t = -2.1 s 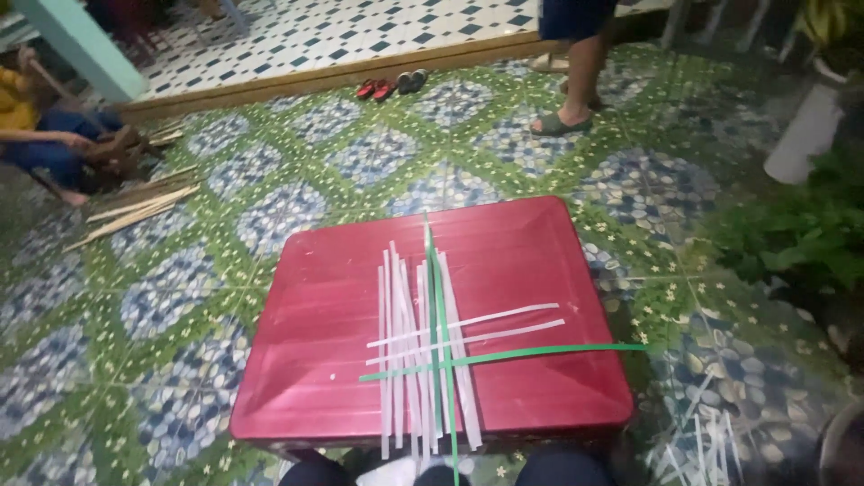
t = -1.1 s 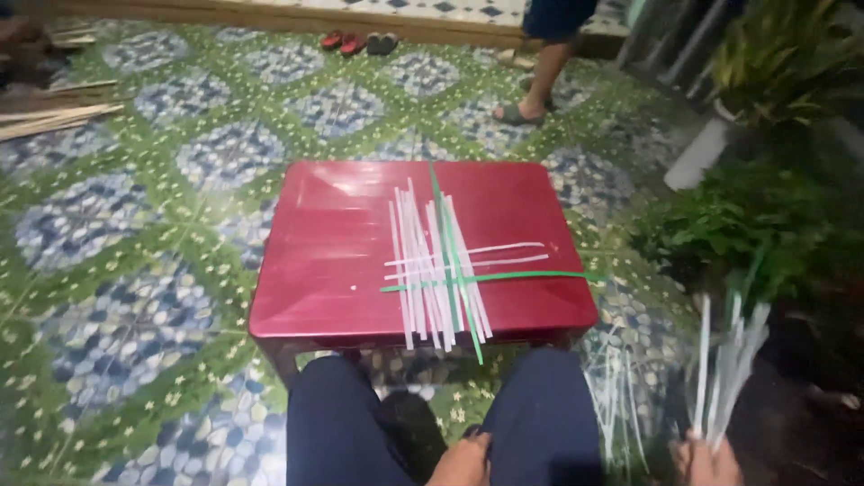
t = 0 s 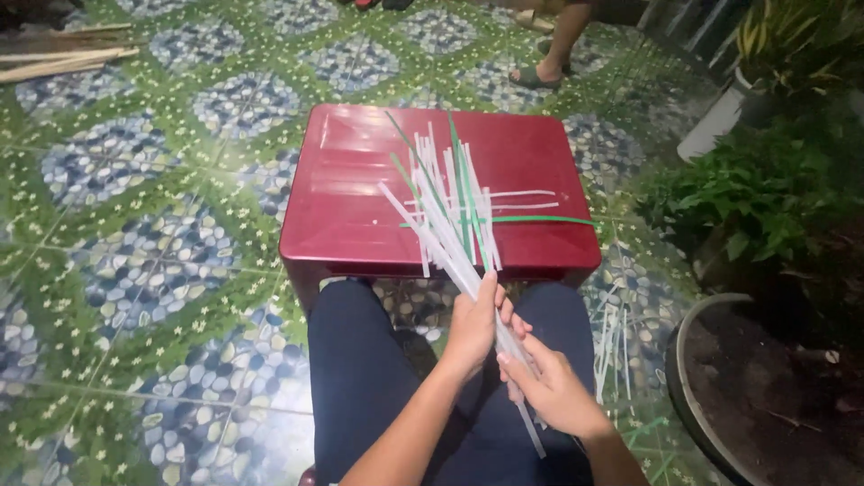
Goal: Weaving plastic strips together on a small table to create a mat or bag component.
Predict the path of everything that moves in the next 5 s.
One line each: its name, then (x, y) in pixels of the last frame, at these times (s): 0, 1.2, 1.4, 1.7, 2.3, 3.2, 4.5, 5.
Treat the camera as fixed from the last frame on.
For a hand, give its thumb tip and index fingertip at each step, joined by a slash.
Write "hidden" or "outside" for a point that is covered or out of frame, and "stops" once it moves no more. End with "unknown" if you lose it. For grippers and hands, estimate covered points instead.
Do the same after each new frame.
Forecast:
bundle of white and green plastic strips: (468, 277) (356, 335) (326, 335) (323, 327) (445, 278) (691, 366) hidden hidden
green plastic strip: (435, 193) (588, 444) (575, 441) (569, 368) (491, 341) hidden (555, 249) (512, 248)
left hand: (494, 270)/(496, 306) (357, 308)/(371, 343) (321, 313)/(343, 343) (314, 303)/(334, 336) (450, 276)/(470, 314) (488, 395)/(464, 394) (464, 234)/(456, 210) (465, 230)/(458, 207)
right hand: (503, 356)/(504, 374) (497, 483)/(478, 443) (505, 444)/(503, 451) (542, 363)/(533, 345) (483, 356)/(481, 331) (674, 390)/(676, 391) (558, 253)/(554, 247) (497, 256)/(504, 245)

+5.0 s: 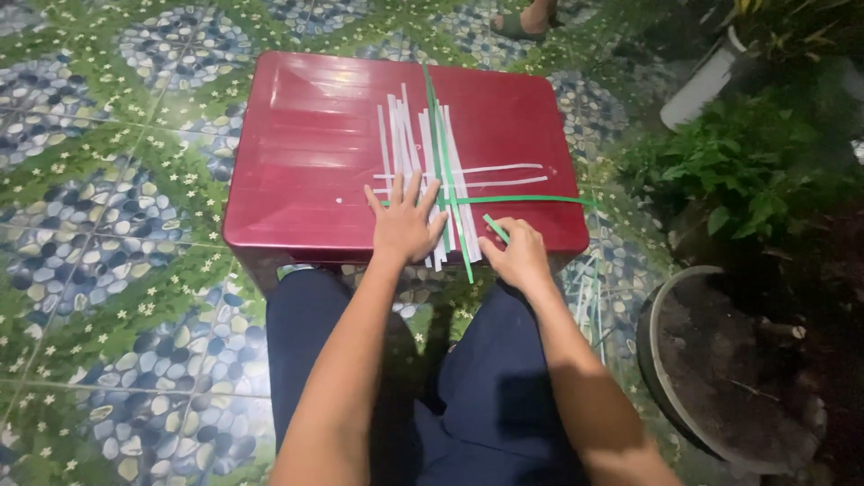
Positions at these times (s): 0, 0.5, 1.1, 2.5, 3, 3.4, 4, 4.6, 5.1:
green plastic strip: (499, 232) (492, 225) (532, 241) hidden hidden (630, 160) (525, 142) (501, 103) (568, 142)
white plastic strip: (462, 185) (464, 180) (477, 184) (622, 247) (723, 321) (614, 192) (529, 151) (516, 150) (516, 150)
left hand: (448, 213)/(439, 184) (450, 214)/(441, 185) (448, 214)/(438, 184) (448, 211)/(438, 178) (447, 212)/(436, 181) (447, 212)/(436, 180) (417, 220)/(407, 189) (409, 217)/(397, 182) (410, 218)/(399, 184)
right hand: (483, 240)/(491, 229) (471, 237)/(484, 226) (521, 251)/(526, 254) (700, 306)/(691, 298) (849, 231)/(835, 226) (604, 117)/(594, 116) (462, 121)/(464, 115) (480, 90)/(477, 89) (526, 116)/(512, 112)

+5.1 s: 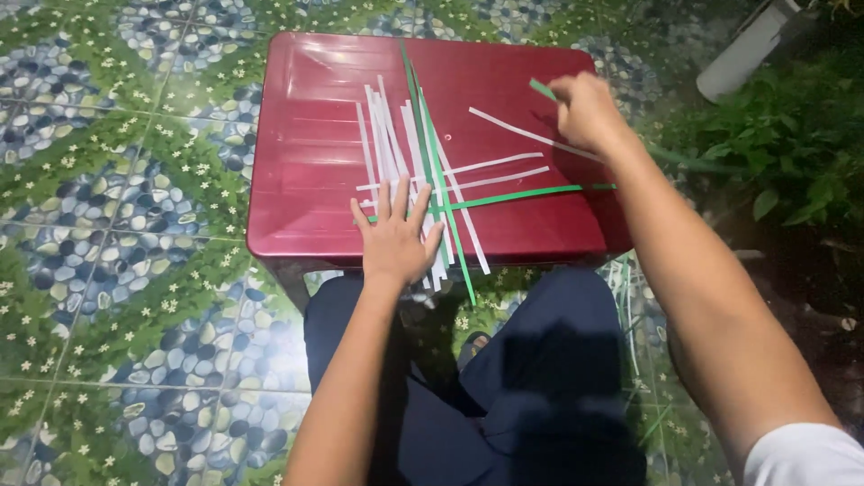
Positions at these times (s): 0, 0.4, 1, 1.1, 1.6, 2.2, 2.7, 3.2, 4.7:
green plastic strip: (641, 146) (563, 81) (557, 106) (562, 108) (567, 86) (567, 86) (567, 86) hidden hidden
white plastic strip: (560, 146) (560, 146) (560, 146) (560, 146) (566, 148) (601, 150) (649, 256) (626, 252) (489, 216)
right hand: (568, 101)/(551, 96) (503, 53)/(495, 46) (492, 83)/(490, 70) (494, 86)/(495, 69) (504, 129)/(509, 121) (538, 112)/(533, 108) (577, 194)/(574, 189) (572, 193)/(567, 187) (487, 226)/(493, 200)

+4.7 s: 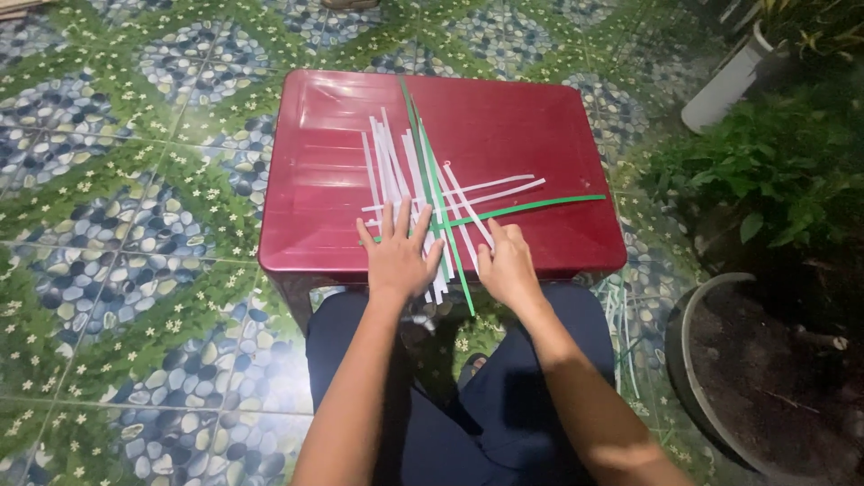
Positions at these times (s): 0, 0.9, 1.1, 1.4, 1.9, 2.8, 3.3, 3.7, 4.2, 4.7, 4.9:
white plastic strip: (486, 236) (478, 238) (475, 243) (467, 238) (464, 223) stops
right hand: (484, 247)/(490, 223) (484, 252)/(481, 238) (482, 254)/(478, 241) (472, 245)/(473, 235) (473, 232)/(469, 223) (462, 231)/(458, 215) (451, 245)/(442, 209) (446, 243)/(439, 206) (453, 243)/(440, 196) (452, 242)/(440, 199) (458, 246)/(441, 198)

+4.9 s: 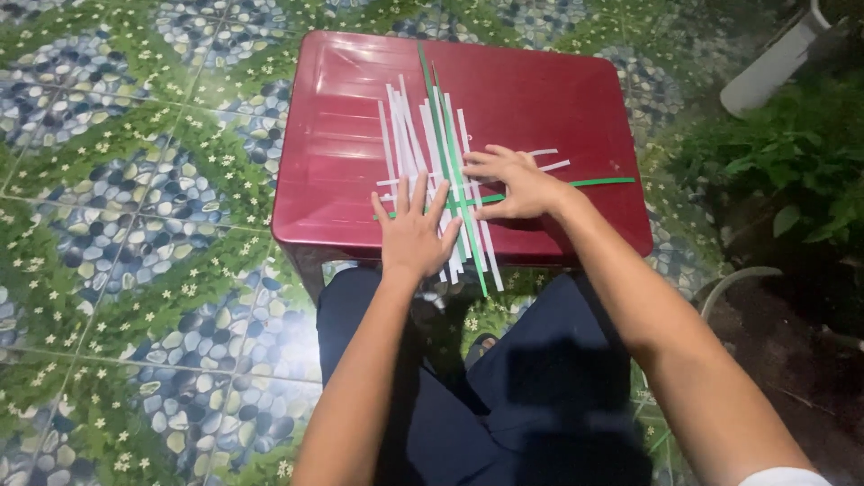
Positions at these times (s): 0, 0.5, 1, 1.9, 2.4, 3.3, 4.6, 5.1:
left hand: (461, 219)/(448, 183) (459, 220)/(446, 183) (460, 219)/(446, 183) (459, 221)/(447, 184) (460, 220)/(446, 183) (460, 220)/(442, 177) (459, 225)/(419, 179) (450, 221)/(418, 181)
right hand: (476, 224)/(460, 172) (473, 222)/(455, 169) (478, 219)/(467, 175) (475, 221)/(465, 171) (488, 203)/(481, 166) (449, 206)/(437, 165) (437, 216)/(420, 175) (437, 221)/(417, 156)

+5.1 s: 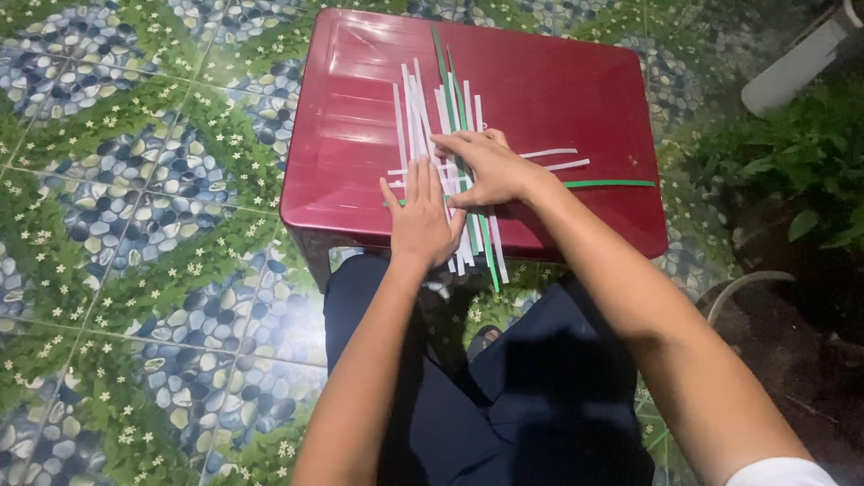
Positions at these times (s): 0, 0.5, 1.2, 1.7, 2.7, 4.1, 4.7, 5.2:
left hand: (464, 209)/(433, 167) (489, 218)/(435, 165) (484, 221)/(435, 165) (480, 213)/(435, 164) stops
right hand: (450, 208)/(433, 141) (455, 208)/(436, 141) (452, 211)/(435, 143) (450, 212)/(436, 145) (460, 205)/(442, 142) (462, 202)/(447, 134) (461, 206)/(449, 129) (465, 202)/(456, 134)

